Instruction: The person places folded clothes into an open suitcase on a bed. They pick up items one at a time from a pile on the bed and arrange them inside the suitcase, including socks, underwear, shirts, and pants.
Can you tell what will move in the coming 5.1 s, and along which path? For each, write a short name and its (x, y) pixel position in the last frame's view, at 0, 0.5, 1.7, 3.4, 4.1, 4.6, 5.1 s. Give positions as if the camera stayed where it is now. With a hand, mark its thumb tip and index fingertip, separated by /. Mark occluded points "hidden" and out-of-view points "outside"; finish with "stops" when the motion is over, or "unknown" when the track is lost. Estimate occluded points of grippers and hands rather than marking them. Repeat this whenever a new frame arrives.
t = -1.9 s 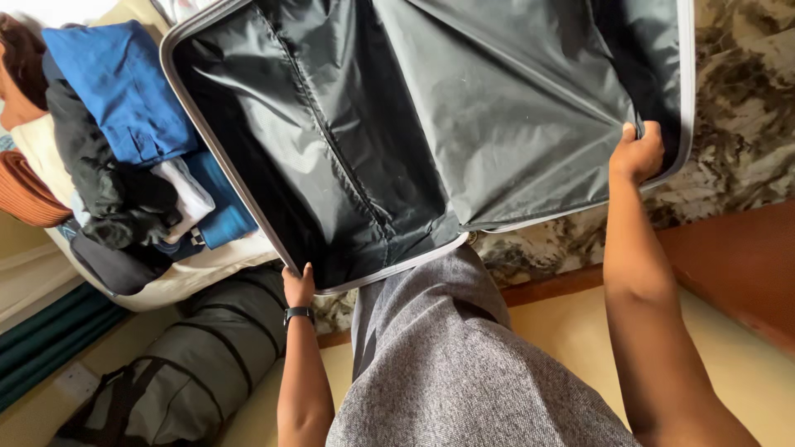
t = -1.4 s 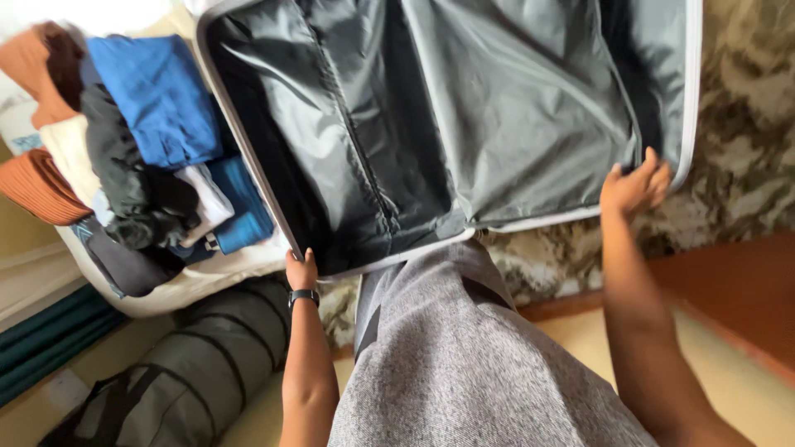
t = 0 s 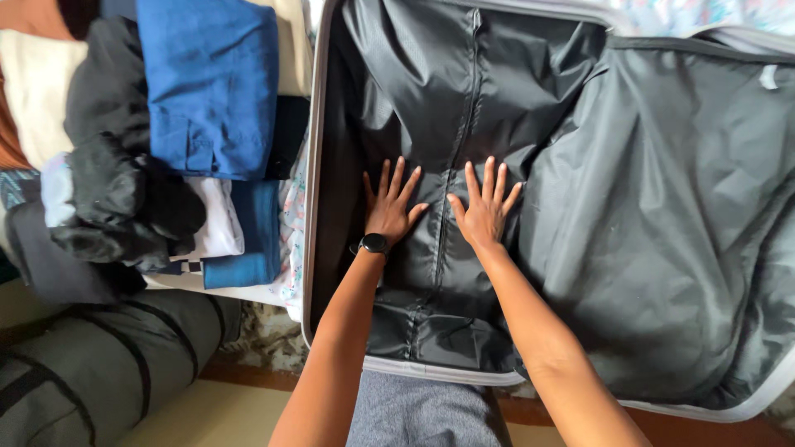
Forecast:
left hand: (428, 206)/(419, 168) (435, 192)/(424, 158) (426, 130)/(409, 108) (461, 224)/(462, 178) (450, 166)/(440, 134) unknown
right hand: (449, 197)/(469, 165) (446, 183)/(466, 158) (482, 124)/(511, 103) (455, 225)/(491, 190) (464, 176)/(500, 143) unknown

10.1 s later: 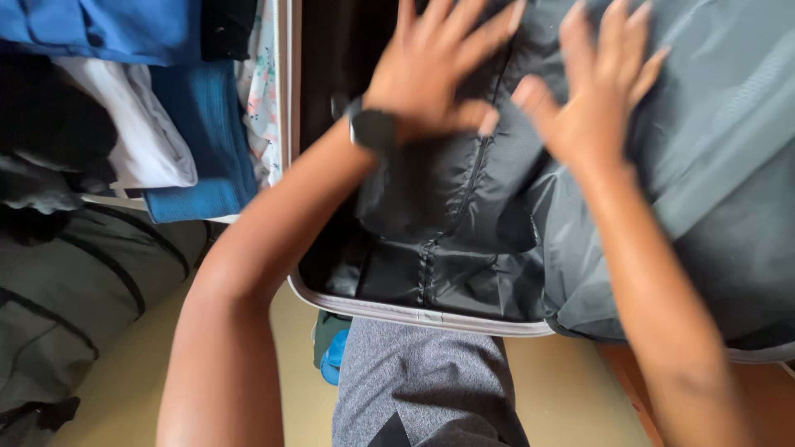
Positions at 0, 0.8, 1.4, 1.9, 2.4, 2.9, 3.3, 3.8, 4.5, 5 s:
left hand: (468, 159)/(496, 52) (433, 225)/(431, 171) (492, 295)/(492, 277) (289, 173)/(290, 166) (35, 85)/outside outside outside outside outside outside
right hand: (526, 100)/(576, 38) (494, 242)/(515, 197) outside outside/(356, 407) (270, 363)/(269, 332) (261, 397)/(263, 361) outside outside outside outside

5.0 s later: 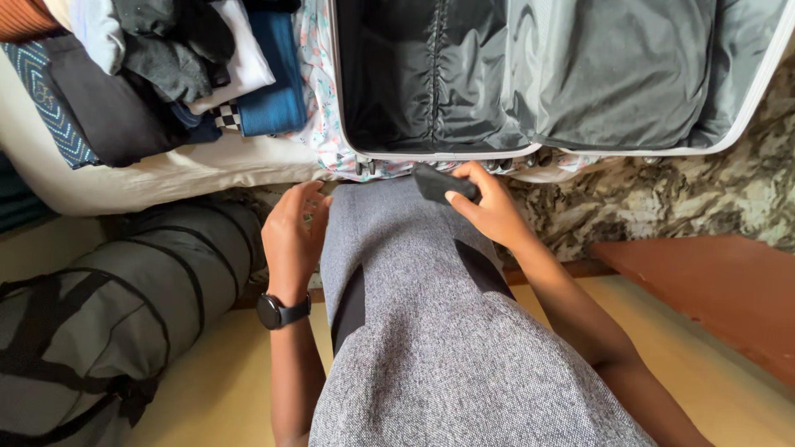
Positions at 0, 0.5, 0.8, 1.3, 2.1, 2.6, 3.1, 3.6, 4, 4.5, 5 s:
folded black socks: (443, 186) (411, 200) (445, 154) (487, 110) (471, 110) (483, 116) stops
rolled black socks: (149, 15) (149, 15) (149, 15) (149, 15) (149, 15) (149, 15) (149, 15) (149, 15) (198, 36) (266, 67) (413, 114)
left hand: (331, 198)/(318, 184) (374, 204)/(365, 196) (359, 181)/(348, 180) (402, 169)/(390, 161) (466, 156)/(454, 147) (352, 163)/(341, 162) (164, 126)/(163, 124) (120, 91)/(124, 88) (118, 58)/(154, 52) (239, 94)/(220, 72) (395, 150)/(386, 118)
right hand: (446, 197)/(452, 181) (422, 211)/(423, 195) (459, 162)/(468, 143) (487, 109)/(486, 108) (470, 113)/(465, 97) (398, 103)/(395, 95) (197, 96)/(177, 51) outside/(144, 2) (192, 22)/(169, 43) (294, 93)/(291, 75) (408, 144)/(410, 105)

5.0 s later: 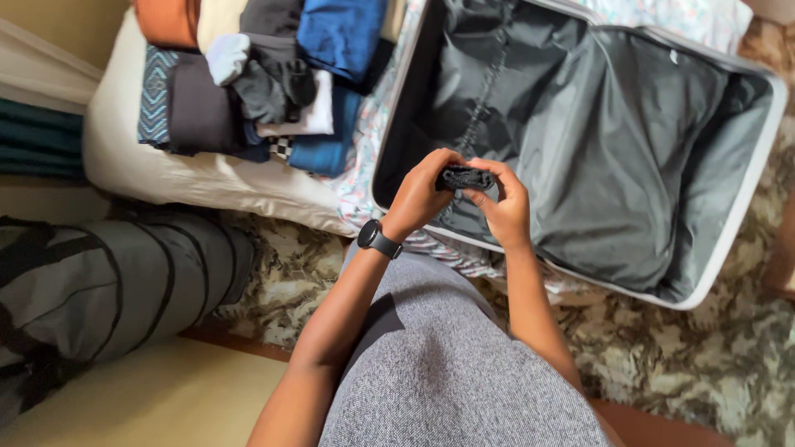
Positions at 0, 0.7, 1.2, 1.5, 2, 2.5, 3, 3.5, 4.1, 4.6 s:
rolled black socks: (466, 179) (528, 216) (517, 222) (503, 210) (477, 218) (505, 219) (506, 216) (501, 215) (505, 211) (517, 210)
left hand: (455, 188)/(460, 161) (551, 224)/(539, 200) (516, 223)/(512, 217) (502, 216)/(497, 209) (499, 219)/(493, 215) (506, 225)/(497, 222) (504, 225)/(496, 222) (497, 227)/(489, 222) (488, 222)/(479, 217) (417, 181)/(402, 201)
right hand: (464, 189)/(476, 163) (551, 235)/(557, 219) (533, 213)/(531, 207) (517, 201)/(521, 197) (480, 233)/(488, 220) (503, 202)/(500, 206) (513, 206)/(529, 202) (514, 213)/(515, 203) (490, 210)/(498, 196) (514, 168)/(516, 196)

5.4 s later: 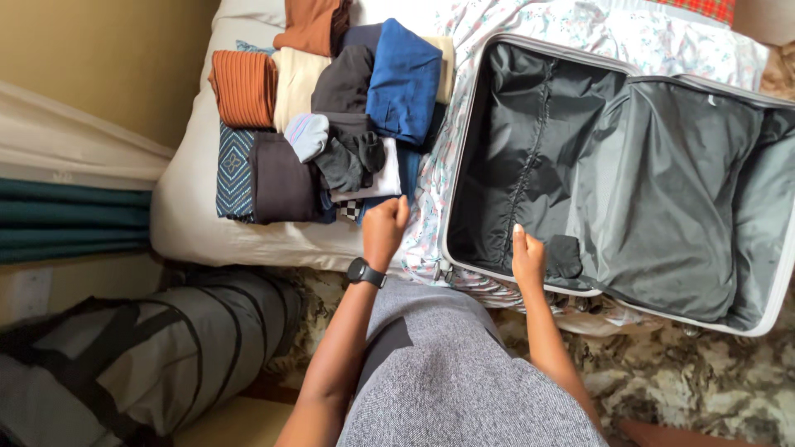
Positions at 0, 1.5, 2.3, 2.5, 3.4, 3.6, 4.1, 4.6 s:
folded gray socks: (339, 161) (371, 155) (545, 264) (556, 263) (530, 241) (523, 256) (531, 270) (531, 270)
left hand: (403, 198)/(398, 214) (368, 151)/(356, 151) (543, 266)/(536, 253) (542, 270)/(533, 263) (525, 293)/(516, 289) (533, 300)/(524, 295) (522, 315)/(513, 309) (521, 310)/(514, 301)
right hand: (517, 228)/(520, 251) (530, 238)/(529, 261) (566, 259)/(563, 248) (573, 259)/(581, 249) (532, 247)/(532, 236) (529, 266)/(518, 250) (533, 275)/(530, 253) (544, 294)/(544, 282)

